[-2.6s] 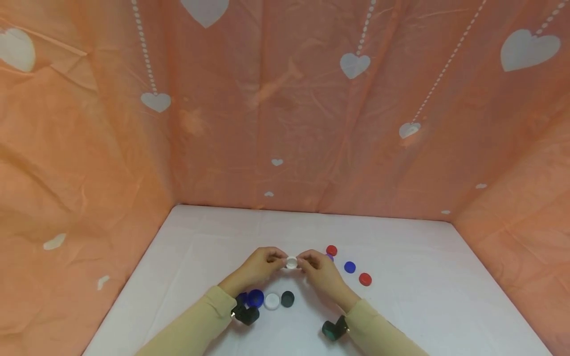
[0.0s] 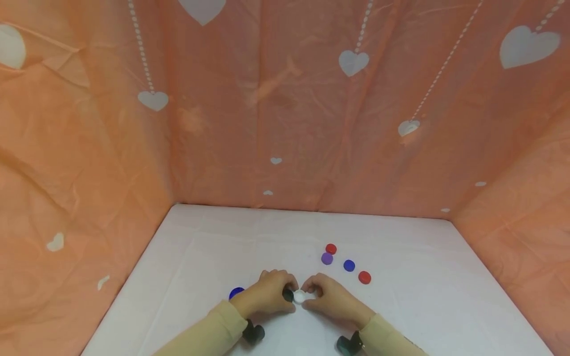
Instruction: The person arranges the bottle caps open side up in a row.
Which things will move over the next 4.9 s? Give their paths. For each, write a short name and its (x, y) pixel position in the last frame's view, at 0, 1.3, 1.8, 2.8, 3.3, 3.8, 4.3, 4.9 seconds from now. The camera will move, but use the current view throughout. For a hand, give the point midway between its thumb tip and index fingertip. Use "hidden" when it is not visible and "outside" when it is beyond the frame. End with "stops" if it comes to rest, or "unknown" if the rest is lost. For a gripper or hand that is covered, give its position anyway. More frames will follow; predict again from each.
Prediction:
purple bottle cap: (327, 258) (327, 258) (327, 258) (318, 261) (319, 262) (316, 259) (312, 264) (314, 263)
left hand: (293, 303) (318, 264) (317, 261) (313, 265) (313, 267) (311, 264) stops
right hand: (299, 298) (327, 262) (328, 261) (318, 266) (318, 266) (314, 262) stops

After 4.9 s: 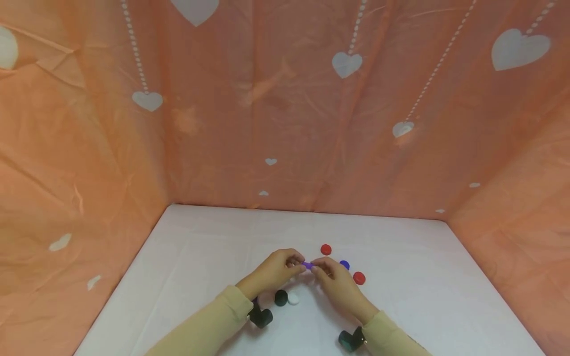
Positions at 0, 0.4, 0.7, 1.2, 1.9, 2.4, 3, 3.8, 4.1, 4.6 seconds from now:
purple bottle cap: (307, 265) (308, 263) (307, 265) (306, 265) (304, 267) (302, 268) (303, 274) (307, 293) stops
left hand: (303, 266) (301, 264) (300, 264) (299, 263) (298, 265) (296, 270) (298, 277) (299, 300) stops
right hand: (308, 267) (309, 264) (308, 265) (306, 265) (305, 271) (302, 272) (301, 277) (305, 294) stops

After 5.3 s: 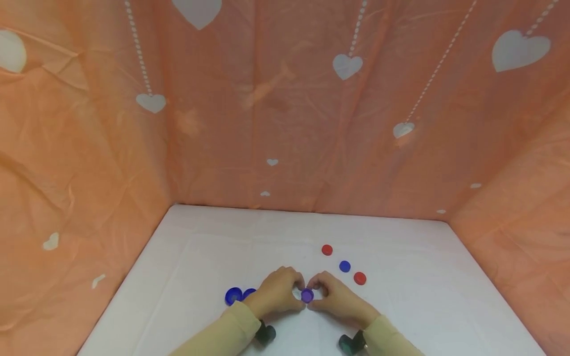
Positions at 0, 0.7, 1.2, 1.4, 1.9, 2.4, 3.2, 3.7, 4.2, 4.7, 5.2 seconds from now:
red bottle cap: (327, 250) (327, 250) (327, 250) (327, 250) (327, 250) (327, 250) (319, 257) (315, 253) (310, 263) stops
left hand: (299, 300) (300, 301) (301, 300) (304, 290) (315, 258) (316, 258) (313, 261) (309, 257) (304, 267) stops
right hand: (305, 296) (305, 297) (306, 296) (312, 285) (327, 250) (325, 254) (319, 261) (313, 257) (309, 266) stops

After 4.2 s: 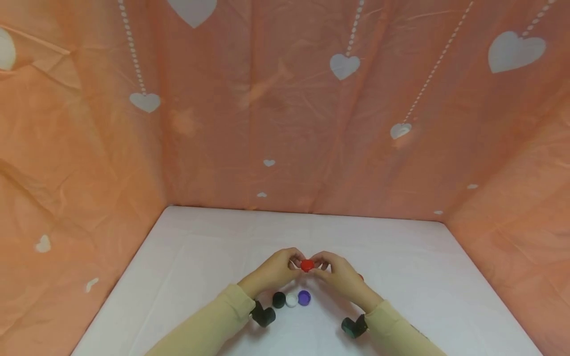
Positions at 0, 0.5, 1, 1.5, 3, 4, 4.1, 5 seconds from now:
red bottle cap: (307, 265) (308, 266) (308, 264) (309, 263) (309, 267) (318, 286) (319, 288) (319, 296)
left hand: (301, 269) (302, 270) (304, 268) (304, 265) (304, 266) (314, 292) (315, 294) (312, 304)
right hand: (306, 268) (308, 269) (307, 268) (310, 268) (309, 270) (315, 290) (316, 292) (317, 299)

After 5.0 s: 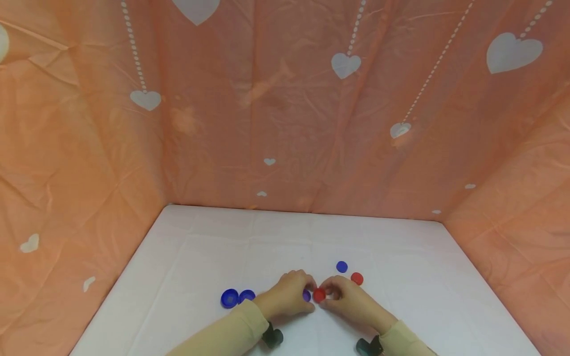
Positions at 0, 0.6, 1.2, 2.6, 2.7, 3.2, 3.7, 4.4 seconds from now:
small blue bottle cap: (342, 267) (342, 267) (342, 267) (339, 267) (339, 267) (337, 267) (335, 262) (328, 268)
left hand: (312, 303) (311, 302) (316, 292) (331, 273) (331, 274) (331, 273) (330, 267) (322, 271)
right hand: (317, 297) (315, 299) (324, 286) (338, 270) (337, 270) (334, 271) (332, 266) (325, 269)

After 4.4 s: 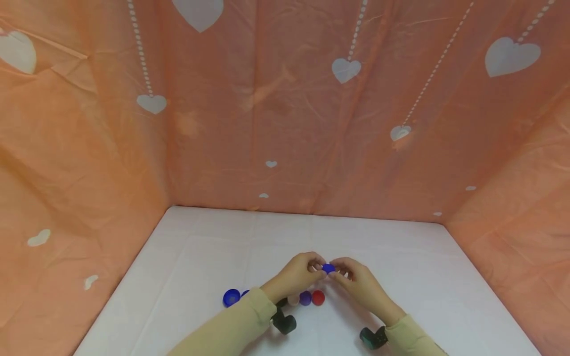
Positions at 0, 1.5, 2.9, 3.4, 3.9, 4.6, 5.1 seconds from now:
small blue bottle cap: (329, 268) (327, 270) (332, 282) (334, 294) (332, 297) stops
left hand: (323, 271) (321, 270) (327, 286) (329, 300) stops
right hand: (327, 270) (327, 272) (328, 286) (330, 297) stops

